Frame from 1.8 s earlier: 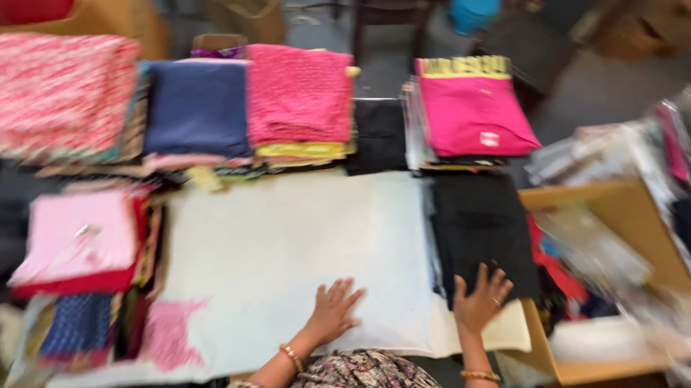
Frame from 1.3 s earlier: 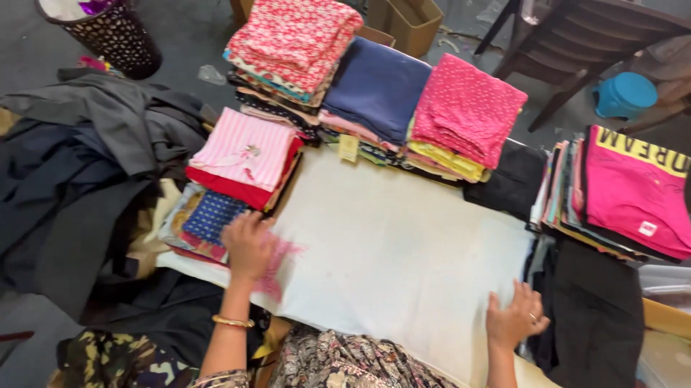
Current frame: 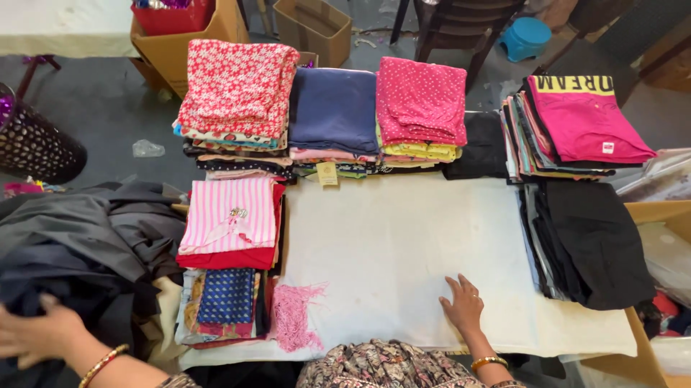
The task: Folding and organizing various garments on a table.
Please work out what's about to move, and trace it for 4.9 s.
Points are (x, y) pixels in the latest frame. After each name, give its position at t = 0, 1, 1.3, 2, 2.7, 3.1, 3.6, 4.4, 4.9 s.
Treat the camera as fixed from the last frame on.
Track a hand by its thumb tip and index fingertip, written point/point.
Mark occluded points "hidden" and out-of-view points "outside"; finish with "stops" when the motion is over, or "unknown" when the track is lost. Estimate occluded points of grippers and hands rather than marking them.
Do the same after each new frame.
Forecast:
navy blue trousers: (59, 293) (265, 251) (345, 235) (411, 245) (399, 265) (390, 268) (428, 232) (425, 236) (428, 242)
right hand: (441, 297)/(449, 275) (454, 288)/(455, 279) (451, 287)/(450, 275) (461, 274)/(466, 256) (450, 310)/(442, 306) (448, 321)/(433, 310) (518, 293)/(500, 285) (474, 264)/(492, 253) (520, 255)/(521, 250)

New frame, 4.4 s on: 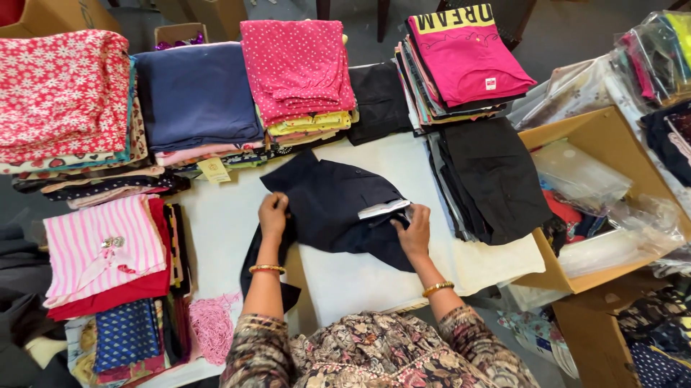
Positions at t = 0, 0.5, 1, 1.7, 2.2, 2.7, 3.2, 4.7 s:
navy blue trousers: (329, 210) (328, 218) (333, 224) (321, 219) (313, 220) (307, 219) (326, 224) (400, 207)
left hand: (286, 196)/(285, 198) (149, 252)/(159, 252) (326, 241)/(325, 228) (393, 243)/(395, 236) (399, 215)/(415, 213) (385, 208)/(384, 198) (423, 214)/(418, 192) (314, 264)/(319, 247)
right hand: (392, 221)/(407, 206) (433, 201)/(435, 195) (415, 232)/(412, 226) (401, 247)/(407, 225) (406, 267)/(402, 258) (407, 264)/(405, 256) (426, 223)/(428, 218) (572, 186)/(581, 187)

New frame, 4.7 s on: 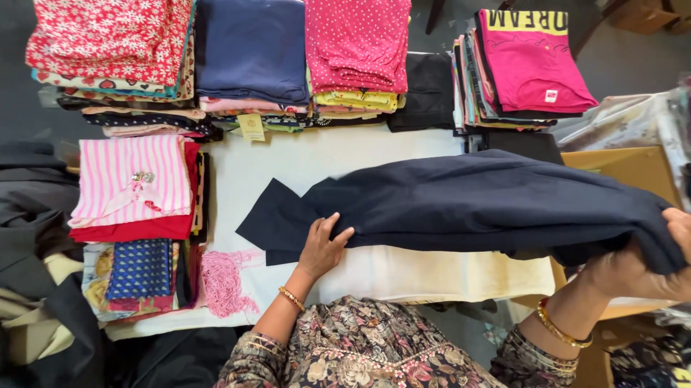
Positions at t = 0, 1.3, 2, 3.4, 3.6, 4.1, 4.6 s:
navy blue trousers: (453, 205) (364, 130) (347, 198) (353, 190) (357, 189) (350, 190) (368, 191)
left hand: (343, 243)/(353, 228) (152, 175)/(166, 169) (316, 234)/(312, 218) (392, 247)/(399, 236) (416, 257)/(425, 243) (430, 222)/(440, 214) (452, 218)/(454, 210)
right hand: (658, 219)/(668, 222) (571, 164)/(583, 163) (447, 223)/(461, 211) (443, 235)/(465, 221) (449, 233)/(463, 218) (452, 246)/(464, 217) (463, 226)/(472, 211)

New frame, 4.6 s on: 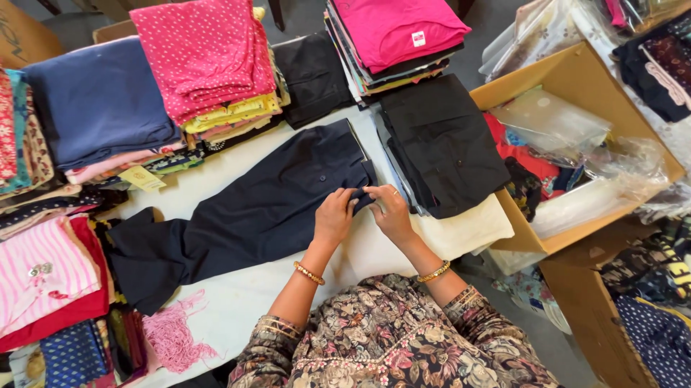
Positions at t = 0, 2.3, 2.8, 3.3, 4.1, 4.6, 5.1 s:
navy blue trousers: (257, 207) (357, 224) (381, 210) (350, 213) (255, 221) (271, 209) (272, 211)
left hand: (356, 201)/(356, 192) (212, 307)/(209, 298) (272, 278)/(268, 269) (221, 257)/(223, 255) (88, 230)/(83, 221) (212, 263)/(205, 259) (191, 252)/(181, 258)
right hand: (370, 205)/(367, 189) (566, 118)/(560, 104) unknown

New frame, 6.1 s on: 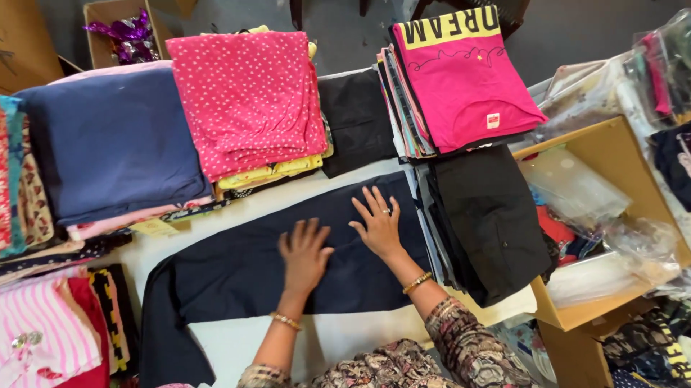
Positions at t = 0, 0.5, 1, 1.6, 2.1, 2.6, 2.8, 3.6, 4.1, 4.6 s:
navy blue trousers: (286, 259) (290, 254) (290, 254) (290, 254) (279, 250) (286, 246) (282, 247) (302, 250) stops
left hand: (332, 249)/(325, 227) (301, 215)/(288, 190) (304, 222)/(289, 197) (195, 349)/(156, 375) (172, 338)/(161, 343) (173, 338)/(158, 341) (177, 338)/(161, 338) (220, 342)/(216, 323) (221, 314)/(225, 303) (217, 307)/(219, 296)
right hand: (351, 223)/(354, 199) (365, 203)/(372, 178) (364, 209)/(370, 180) (319, 310)/(313, 291) (264, 334)/(251, 324) (267, 343)/(256, 334) (258, 349)/(246, 341) (274, 292)/(278, 288) (271, 291)/(272, 296) (263, 291)/(259, 288)

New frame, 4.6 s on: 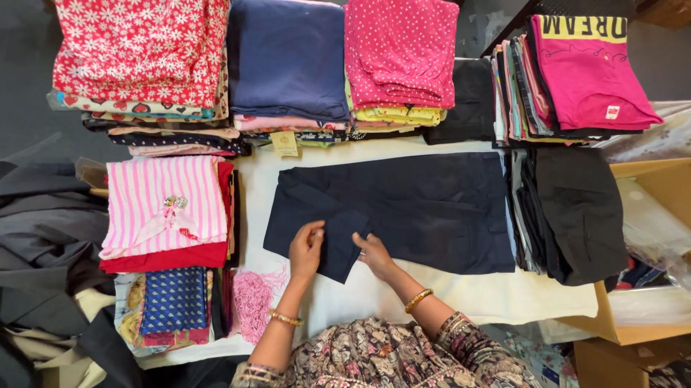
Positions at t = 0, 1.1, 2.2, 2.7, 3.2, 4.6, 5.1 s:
navy blue trousers: (387, 210) (340, 203) (408, 214) (417, 215) (418, 215) (426, 214) (411, 211)
left hand: (321, 231)/(322, 223) (185, 210)/(199, 190) (386, 272)/(388, 248) (362, 248)/(344, 238) (373, 252)/(355, 239) (433, 248)/(425, 239) (410, 230)/(400, 211)
right hand: (356, 232)/(348, 231) (370, 240)/(369, 219) (433, 205)/(441, 196) (451, 205)/(460, 195) (445, 184)/(461, 167) (432, 194)/(435, 198) (430, 184)/(431, 177)

